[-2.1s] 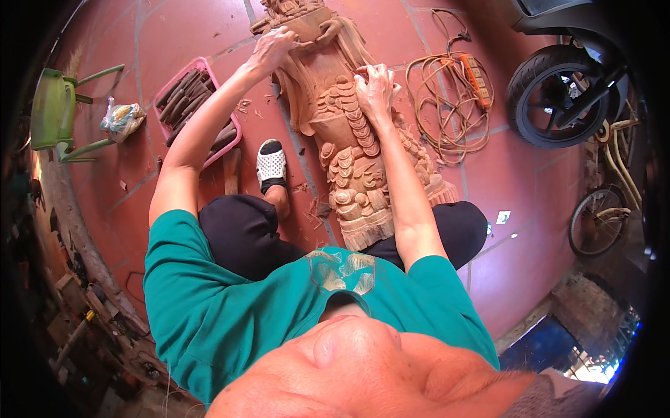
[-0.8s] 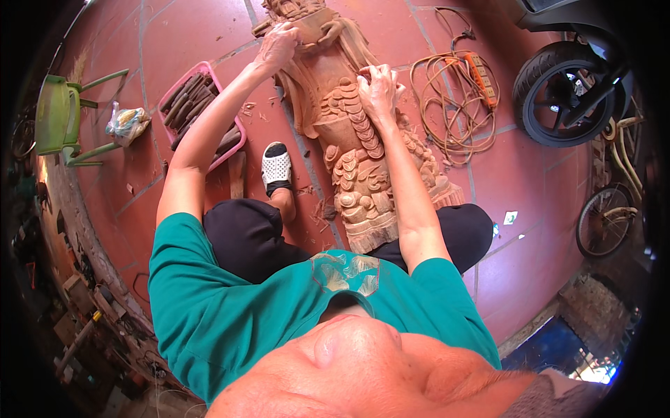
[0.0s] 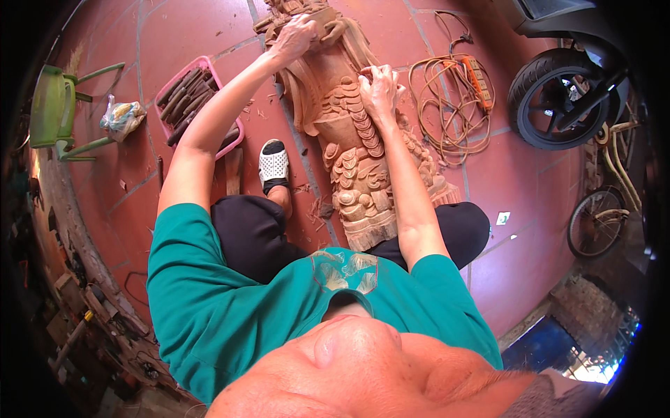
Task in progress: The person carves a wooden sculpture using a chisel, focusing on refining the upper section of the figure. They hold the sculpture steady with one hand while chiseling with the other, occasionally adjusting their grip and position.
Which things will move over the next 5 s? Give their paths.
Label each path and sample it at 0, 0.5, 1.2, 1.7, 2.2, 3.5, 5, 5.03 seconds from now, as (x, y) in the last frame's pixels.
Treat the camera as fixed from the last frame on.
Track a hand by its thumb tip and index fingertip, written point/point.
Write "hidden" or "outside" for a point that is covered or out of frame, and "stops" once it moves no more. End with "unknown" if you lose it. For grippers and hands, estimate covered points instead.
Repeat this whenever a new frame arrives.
small thin brown carving tool: (315, 39) (307, 43) (325, 36) (319, 36) (322, 32) stops
left hand: (311, 31)/(313, 29) (298, 37)/(303, 33) (321, 34)/(322, 29) (313, 34)/(312, 30) (318, 27)/(312, 26) (327, 30)/(321, 32) (324, 30)/(316, 34) (320, 30)/(312, 34)

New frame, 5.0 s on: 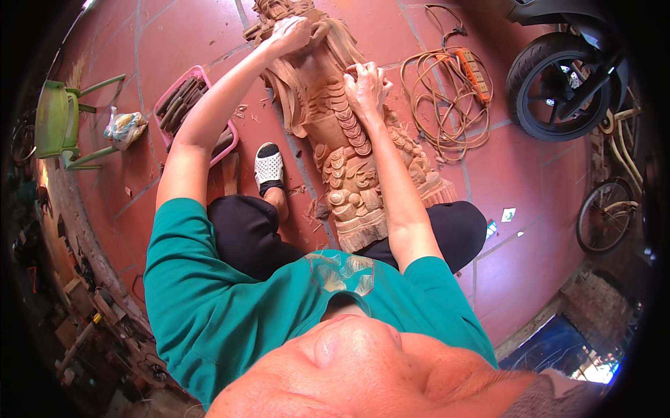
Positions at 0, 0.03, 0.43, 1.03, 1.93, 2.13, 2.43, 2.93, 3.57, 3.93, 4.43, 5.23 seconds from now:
small thin brown carving tool: (313, 30) (312, 30) (316, 25) (314, 28) (315, 23) (315, 30) (315, 26) (312, 27) (320, 17) (317, 17) (299, 30) (293, 32)
left hand: (310, 29)/(303, 34) (306, 30)/(299, 35) (316, 23)/(311, 25) (307, 28)/(302, 30) (311, 18)/(305, 21) (311, 27)/(305, 30) (311, 22)/(305, 23) (306, 23)/(306, 20) (314, 16)/(310, 16) (311, 17)/(308, 17) (294, 26)/(293, 27) (288, 30)/(287, 29)

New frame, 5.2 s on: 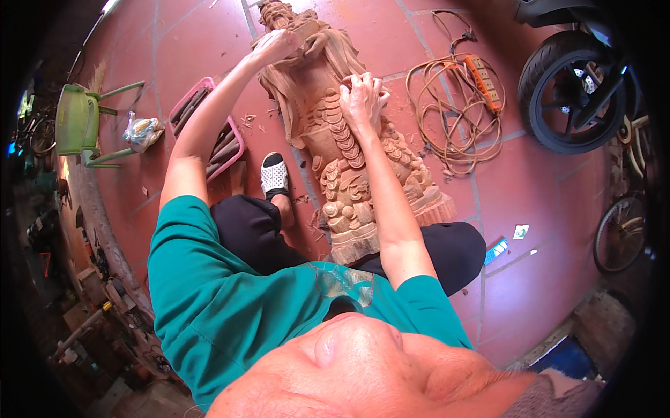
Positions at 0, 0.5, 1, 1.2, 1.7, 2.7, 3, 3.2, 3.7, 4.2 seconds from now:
small thin brown carving tool: (299, 46) (312, 37) (289, 17) (312, 40) (313, 39) (320, 34) (323, 36) (312, 40) (316, 37) (321, 28)
left hand: (294, 45)/(293, 43) (306, 35)/(309, 31) (286, 8)/(286, 5) (307, 36)/(312, 31) (306, 35)/(310, 29) (311, 36)/(317, 31) (316, 39)/(316, 36) (307, 42)/(310, 38) (309, 40)/(313, 35) (313, 31)/(314, 26)

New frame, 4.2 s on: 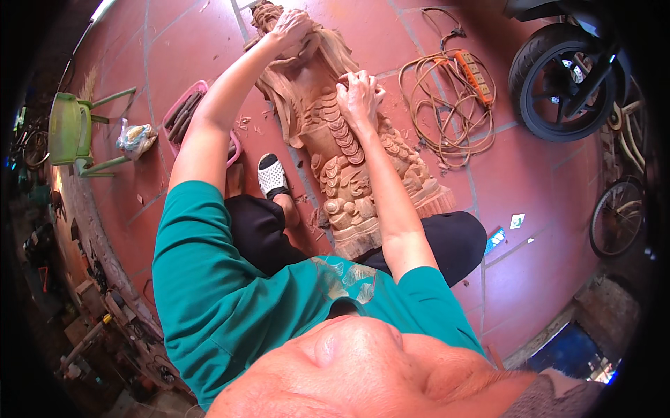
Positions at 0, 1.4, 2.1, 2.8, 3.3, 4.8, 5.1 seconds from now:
small thin brown carving tool: (312, 28) (330, 64) (328, 64) (341, 78) (345, 82) (329, 63) (331, 46)
left hand: (304, 32)/(305, 27) (321, 55)/(320, 52) (319, 54)/(324, 51) (328, 75)/(336, 75) (332, 85)/(339, 85) (309, 76)/(310, 77) (309, 91)/(306, 88)
right hand: (340, 85)/(343, 79) (342, 87)/(346, 79) (341, 88)/(346, 80) (357, 85)/(358, 72) (356, 86)/(357, 71) (326, 67)/(324, 66) (334, 49)/(337, 46)

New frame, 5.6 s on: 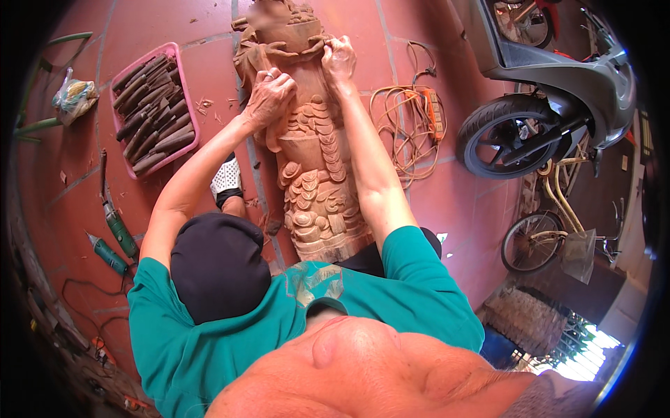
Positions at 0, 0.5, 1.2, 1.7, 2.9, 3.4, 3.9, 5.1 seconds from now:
small thin brown carving tool: (323, 41) (327, 38) (325, 40) (315, 42) (301, 53) (305, 49) (306, 47) (313, 37)
right hand: (326, 45)/(326, 42) (330, 43)/(330, 39) (327, 44)/(328, 43) (321, 48)/(318, 45) (309, 52)/(304, 52) (311, 50)/(308, 48) (310, 48)/(309, 47) (315, 36)/(317, 35)

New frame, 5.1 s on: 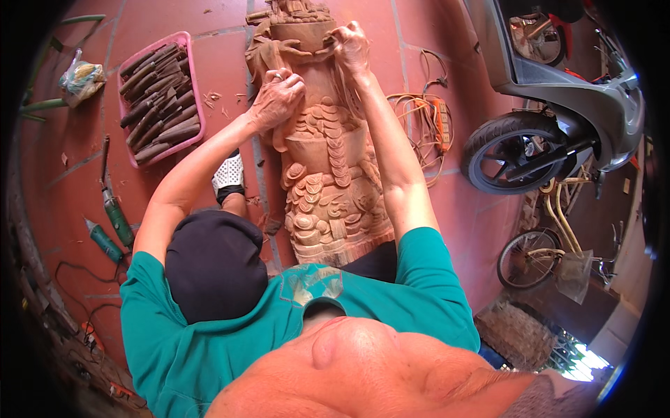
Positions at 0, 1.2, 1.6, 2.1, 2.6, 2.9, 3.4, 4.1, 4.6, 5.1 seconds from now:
small thin brown carving tool: (328, 39) (327, 42) (319, 50) (330, 47) (333, 47) (317, 52) (318, 48) (327, 54) (318, 49) (335, 53)
right hand: (330, 38)/(332, 37) (334, 42)/(330, 36) (327, 51)/(321, 45) (335, 53)/(333, 47) (339, 46)/(340, 43) (322, 53)/(322, 50) (322, 53)/(320, 51) (338, 55)/(336, 52) (323, 57)/(317, 52) (340, 53)/(342, 55)

